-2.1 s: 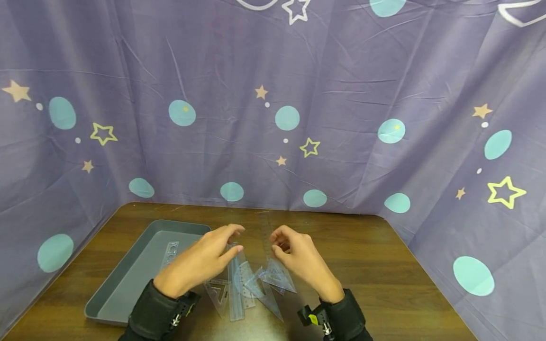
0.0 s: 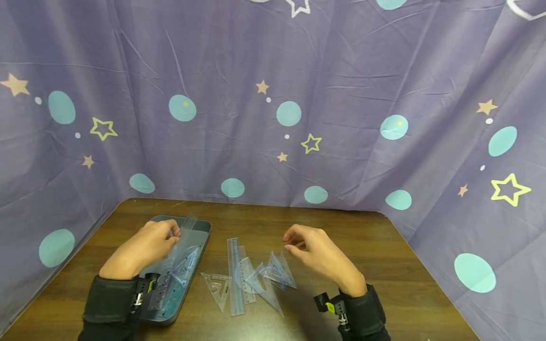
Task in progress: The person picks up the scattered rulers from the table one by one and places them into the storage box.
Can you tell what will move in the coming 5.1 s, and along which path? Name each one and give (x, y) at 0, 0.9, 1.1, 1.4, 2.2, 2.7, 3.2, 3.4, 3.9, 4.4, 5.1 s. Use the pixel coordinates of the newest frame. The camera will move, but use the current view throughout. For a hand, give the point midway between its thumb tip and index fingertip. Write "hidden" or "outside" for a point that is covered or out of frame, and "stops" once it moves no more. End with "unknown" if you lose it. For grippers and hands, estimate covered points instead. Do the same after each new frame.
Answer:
clear straight ruler: (181, 238) (166, 268) (166, 268) hidden hidden hidden hidden hidden hidden hidden hidden
small blue set square: (276, 270) (276, 270) (276, 270) (276, 270) (279, 266) (282, 268) (282, 259) (278, 257) (267, 253) (255, 252) (249, 249)
left hand: (182, 239) (175, 240) (178, 239) (190, 238) (197, 238) (201, 240) (207, 240) (212, 242) (228, 240) (252, 246) (251, 250)
right hand: (290, 248) (288, 253) (287, 257) (287, 267) (295, 273) (298, 274) (293, 264) (290, 261) (280, 255) (267, 258) (267, 253)

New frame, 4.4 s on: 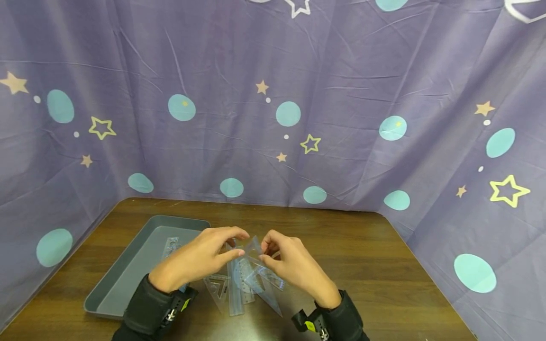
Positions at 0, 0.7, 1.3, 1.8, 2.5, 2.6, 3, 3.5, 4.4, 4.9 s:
small blue set square: (254, 252) (248, 249) (224, 235) (195, 235) (174, 258) (173, 263) (173, 270) (173, 270) hidden hidden
left hand: (251, 247) (250, 250) (229, 233) (202, 228) (178, 243) (177, 243) (180, 240) (192, 240) (202, 241) (202, 241)
right hand: (266, 258) (266, 253) (282, 244) (289, 243) (287, 245) (288, 246) (289, 252) (287, 278) (283, 277) (295, 267)

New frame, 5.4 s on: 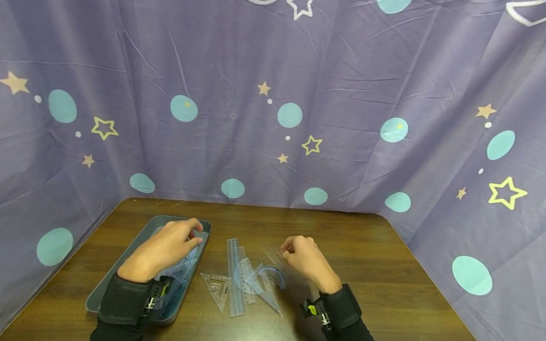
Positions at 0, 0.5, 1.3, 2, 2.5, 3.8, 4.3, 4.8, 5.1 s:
clear set square: (278, 261) (261, 249) (255, 244) (221, 226) (197, 222) (176, 272) (176, 272) hidden hidden
left hand: (207, 238) (244, 238) (258, 246) (226, 222) (199, 217) (185, 214) (187, 215) stops
right hand: (288, 258) (276, 253) (272, 253) (281, 247) (285, 246) (274, 270) (266, 289) (268, 288) (273, 283)

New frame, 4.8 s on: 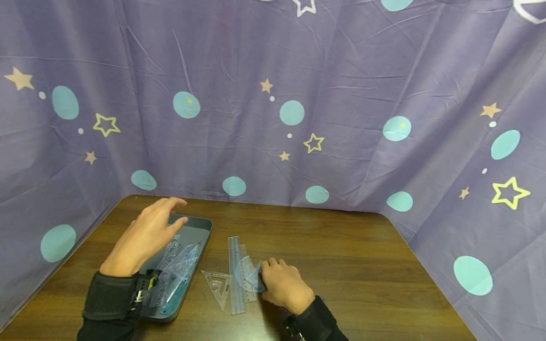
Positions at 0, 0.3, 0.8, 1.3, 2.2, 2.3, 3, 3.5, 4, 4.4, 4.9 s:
long blue set square: (258, 283) (258, 278) (260, 271) (263, 263) (252, 239) (248, 240) (240, 239) (214, 224) (192, 232) (176, 241) (175, 268)
left hand: (192, 213) (192, 213) (195, 214) (201, 214) (250, 238) (252, 242) (243, 239) (218, 224) (197, 223) (183, 230) (185, 229)
right hand: (269, 286) (273, 282) (276, 276) (281, 271) (260, 249) (258, 250) (257, 254) (266, 251) (273, 249) (275, 249) (277, 255)

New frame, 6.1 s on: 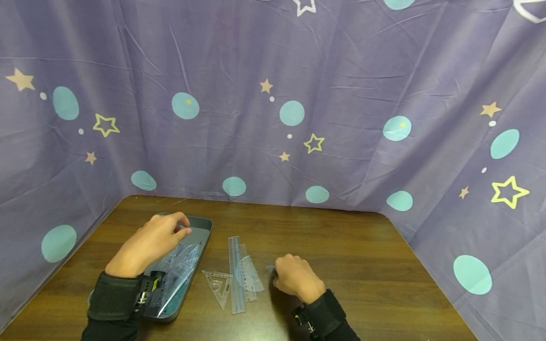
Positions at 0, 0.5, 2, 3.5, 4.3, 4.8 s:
small blue protractor: (273, 272) (280, 265) (257, 243) (193, 232) (184, 257) (184, 257)
left hand: (195, 232) (195, 232) (257, 248) (194, 226) (186, 231) (192, 230)
right hand: (287, 284) (295, 275) (264, 250) (278, 247) (276, 248) (254, 276)

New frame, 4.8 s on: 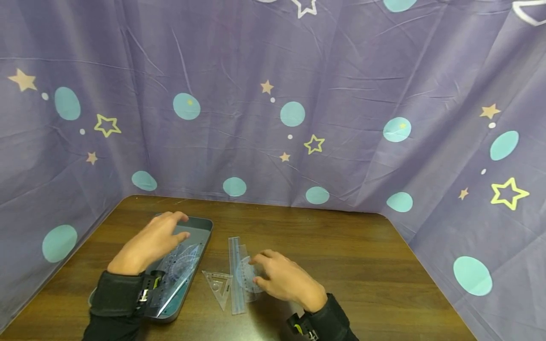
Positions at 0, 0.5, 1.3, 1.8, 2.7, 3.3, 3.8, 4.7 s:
long blue straight ruler: (236, 275) (236, 274) (253, 273) (256, 271) (256, 270) (254, 253) (252, 250) (197, 225)
clear protractor: (248, 277) (246, 269) (261, 271) stops
short clear ruler: (247, 273) (243, 264) (256, 272) stops
left hand: (192, 230) (196, 230) (197, 232) (197, 232) (209, 237) (244, 251) (246, 248) (192, 233)
right hand: (255, 276) (240, 308) (286, 294) (287, 282) (290, 272) (275, 252) (273, 246) (284, 243)

